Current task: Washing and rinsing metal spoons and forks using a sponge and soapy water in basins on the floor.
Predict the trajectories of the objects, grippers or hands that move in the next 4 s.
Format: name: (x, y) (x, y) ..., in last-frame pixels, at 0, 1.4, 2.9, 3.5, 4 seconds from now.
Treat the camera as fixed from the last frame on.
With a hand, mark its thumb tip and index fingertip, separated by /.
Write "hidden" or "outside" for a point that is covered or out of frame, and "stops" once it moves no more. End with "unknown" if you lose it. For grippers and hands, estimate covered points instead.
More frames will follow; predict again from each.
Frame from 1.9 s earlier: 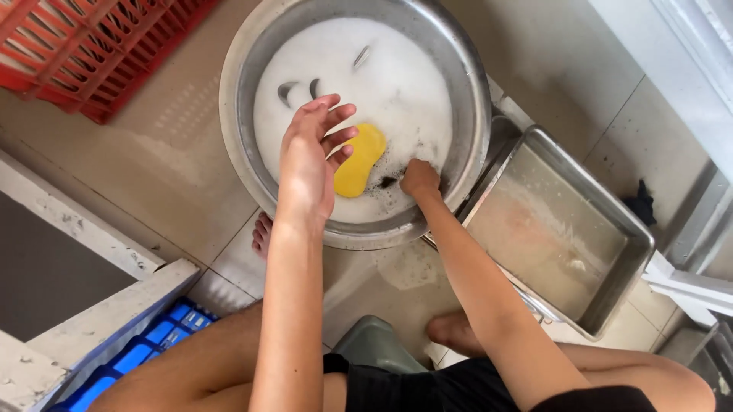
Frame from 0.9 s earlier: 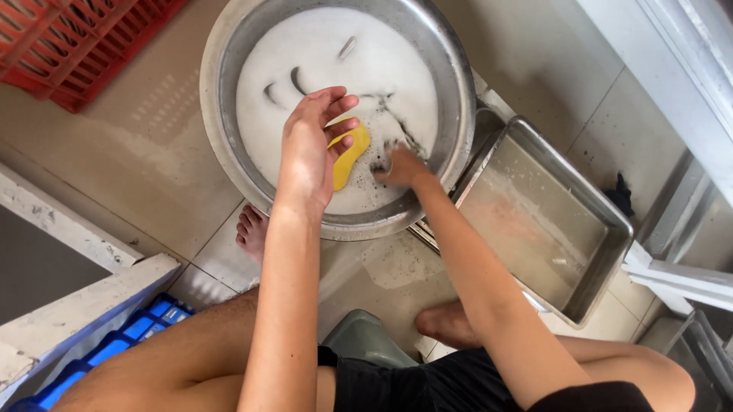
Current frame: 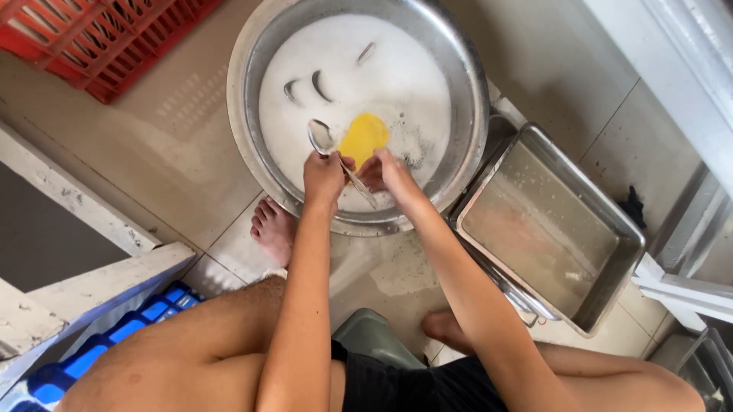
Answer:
metal spoon: (336, 160) (357, 167) hidden (365, 161) (360, 146)
left hand: (335, 154)/(337, 153) (355, 167)/(363, 168) (355, 163)/(369, 172) (365, 162)/(375, 177) (357, 157)/(371, 175)
right hand: (378, 150)/(361, 169) (357, 137)/(381, 128) (361, 126)/(363, 136) (364, 131)/(370, 128) (377, 106)/(369, 122)

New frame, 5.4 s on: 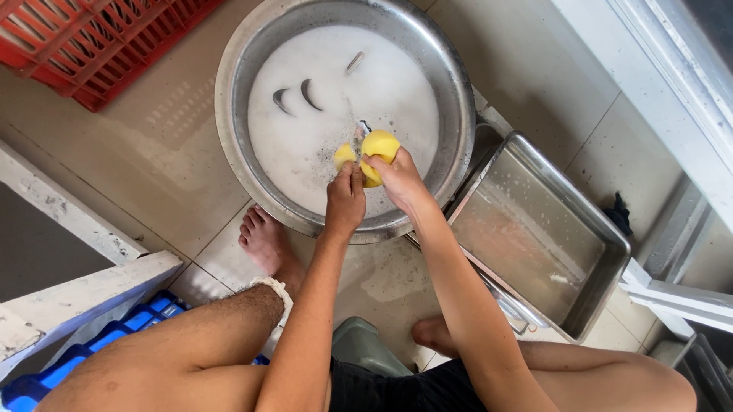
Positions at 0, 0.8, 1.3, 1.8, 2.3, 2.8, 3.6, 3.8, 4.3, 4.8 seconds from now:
yellow sponge: (373, 154) (369, 151) (364, 162) (368, 165) (370, 163) (369, 165) (367, 178) (367, 177) (367, 185) (362, 181)
metal spoon: (361, 143) (359, 155) (349, 154) (356, 157) (359, 161) (358, 159) (354, 168) (356, 166) (350, 169) (352, 176)
left hand: (355, 167)/(363, 182) (355, 170)/(361, 185) (347, 168)/(358, 175) (359, 174)/(366, 188) (360, 177)/(368, 193) (359, 178)/(369, 194) (357, 185)/(366, 200) (353, 181)/(370, 194) (348, 181)/(357, 197) (353, 192)/(356, 212)
right hand: (365, 159)/(370, 145) (362, 154)/(363, 145) (351, 161)/(356, 151) (361, 163)/(358, 156) (363, 163)/(360, 160) (361, 165)/(359, 161) (359, 175)/(356, 173) (360, 174)/(353, 171) (360, 183)/(359, 171) (359, 176)/(356, 169)

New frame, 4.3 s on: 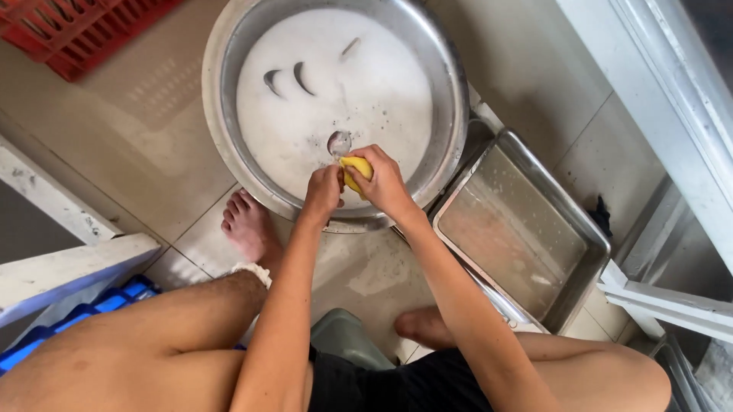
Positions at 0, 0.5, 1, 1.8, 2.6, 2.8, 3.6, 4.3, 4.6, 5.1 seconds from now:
yellow sponge: (356, 172) (351, 167) (347, 166) (349, 168) (345, 172) (347, 163) (377, 186) (345, 164) stops
left hand: (336, 167)/(345, 183) (341, 178)/(344, 199) (341, 182)/(342, 202) (342, 179)/(342, 202) (339, 175)/(342, 198) (341, 176)/(342, 198) (343, 172)/(344, 193) (340, 178)/(341, 202) stops
right hand: (349, 169)/(349, 157) (348, 162)/(346, 155) (348, 166)/(345, 157) (349, 163)/(347, 159) (344, 171)/(339, 165) (345, 162)/(343, 156) (340, 183)/(341, 179) (344, 167)/(339, 158) (344, 170)/(337, 160) (344, 167)/(342, 164)

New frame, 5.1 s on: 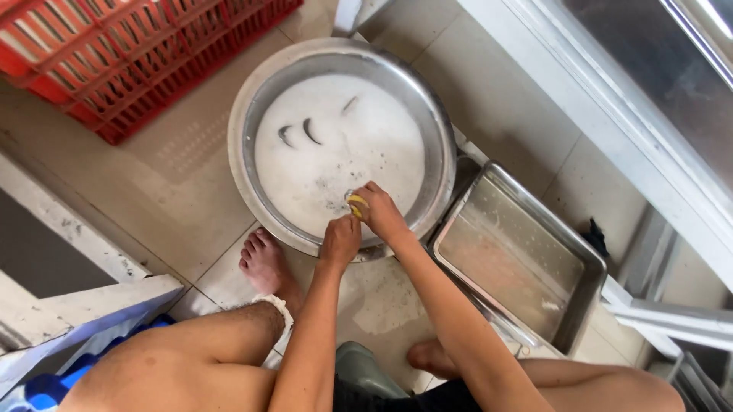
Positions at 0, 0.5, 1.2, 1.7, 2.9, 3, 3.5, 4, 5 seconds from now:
yellow sponge: (357, 205) (355, 202) (356, 216) (347, 185) (361, 175) (367, 177) (351, 167) stops
metal spoon: (349, 203) (349, 195) (335, 192) (347, 187) (354, 200) (346, 195) (356, 197) (356, 199) (474, 249)
left hand: (354, 216)/(354, 235) (352, 210)/(352, 227) (333, 200)/(349, 202) (343, 199)/(354, 207) (354, 203)/(344, 216) (344, 195)/(337, 211) (354, 198)/(352, 208) (361, 206)/(352, 217) (463, 248)/(460, 246)
right hand: (353, 204)/(352, 202) (354, 206)/(351, 201) (361, 229)/(357, 210) (359, 188)/(348, 182) (365, 181)/(367, 172) (365, 184)/(371, 171) (360, 188)/(359, 187) (350, 193)/(346, 199) (490, 255)/(488, 249)

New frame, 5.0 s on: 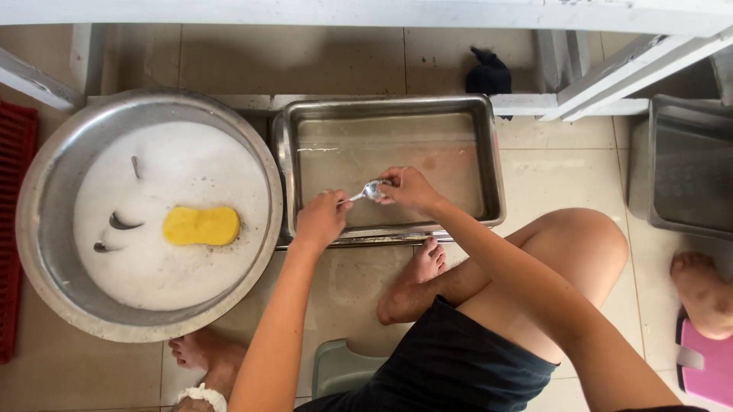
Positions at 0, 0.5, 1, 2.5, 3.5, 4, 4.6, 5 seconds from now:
metal spoon: (361, 196) (366, 200) (367, 202) (356, 200) (356, 201) (359, 203) (365, 205) (374, 208)
left hand: (345, 206)/(346, 205) (348, 211)/(345, 210) (370, 212)/(379, 211) (347, 189)/(350, 198) (357, 195)/(353, 196) (340, 177)/(331, 180) (369, 208)/(365, 206) (378, 213)/(378, 212)
right hand: (378, 188)/(378, 181) (377, 191)/(383, 189) (358, 189)/(363, 194) (373, 216)/(371, 225) (366, 212)/(364, 224) (369, 217)/(366, 231) (359, 195)/(362, 200) (366, 189)/(367, 191)

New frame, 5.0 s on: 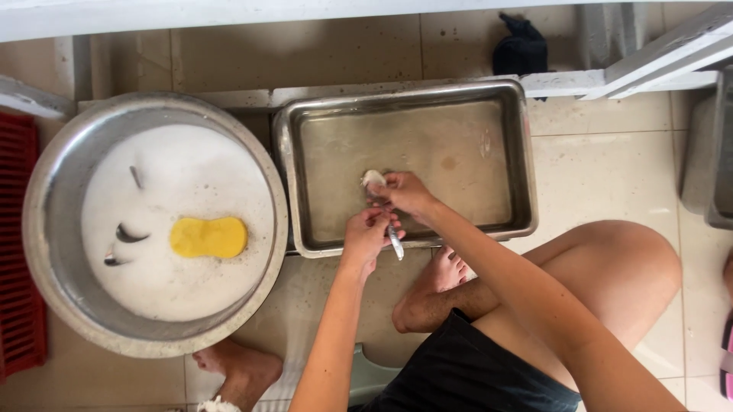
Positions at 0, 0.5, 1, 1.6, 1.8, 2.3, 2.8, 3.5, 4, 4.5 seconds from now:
metal spoon: (383, 206) (366, 199) (371, 180) (401, 150) (418, 138) outside hidden hidden hidden hidden
left hand: (387, 213)/(387, 210) (369, 204)/(370, 204) (359, 185)/(348, 188) (342, 186)/(326, 173) (323, 203)/(312, 189) (251, 225)/(258, 221) (214, 259)/(226, 250) (54, 304)/(82, 282) (41, 307)/(67, 284) (172, 279)/(186, 272)
right hand: (373, 187)/(375, 187) (363, 193)/(366, 200) (394, 207)/(396, 204) (422, 177)/(422, 179) (449, 171)/(440, 192) outside outside (281, 263)/(285, 236) (289, 234)/(292, 221) (257, 252)/(259, 255)

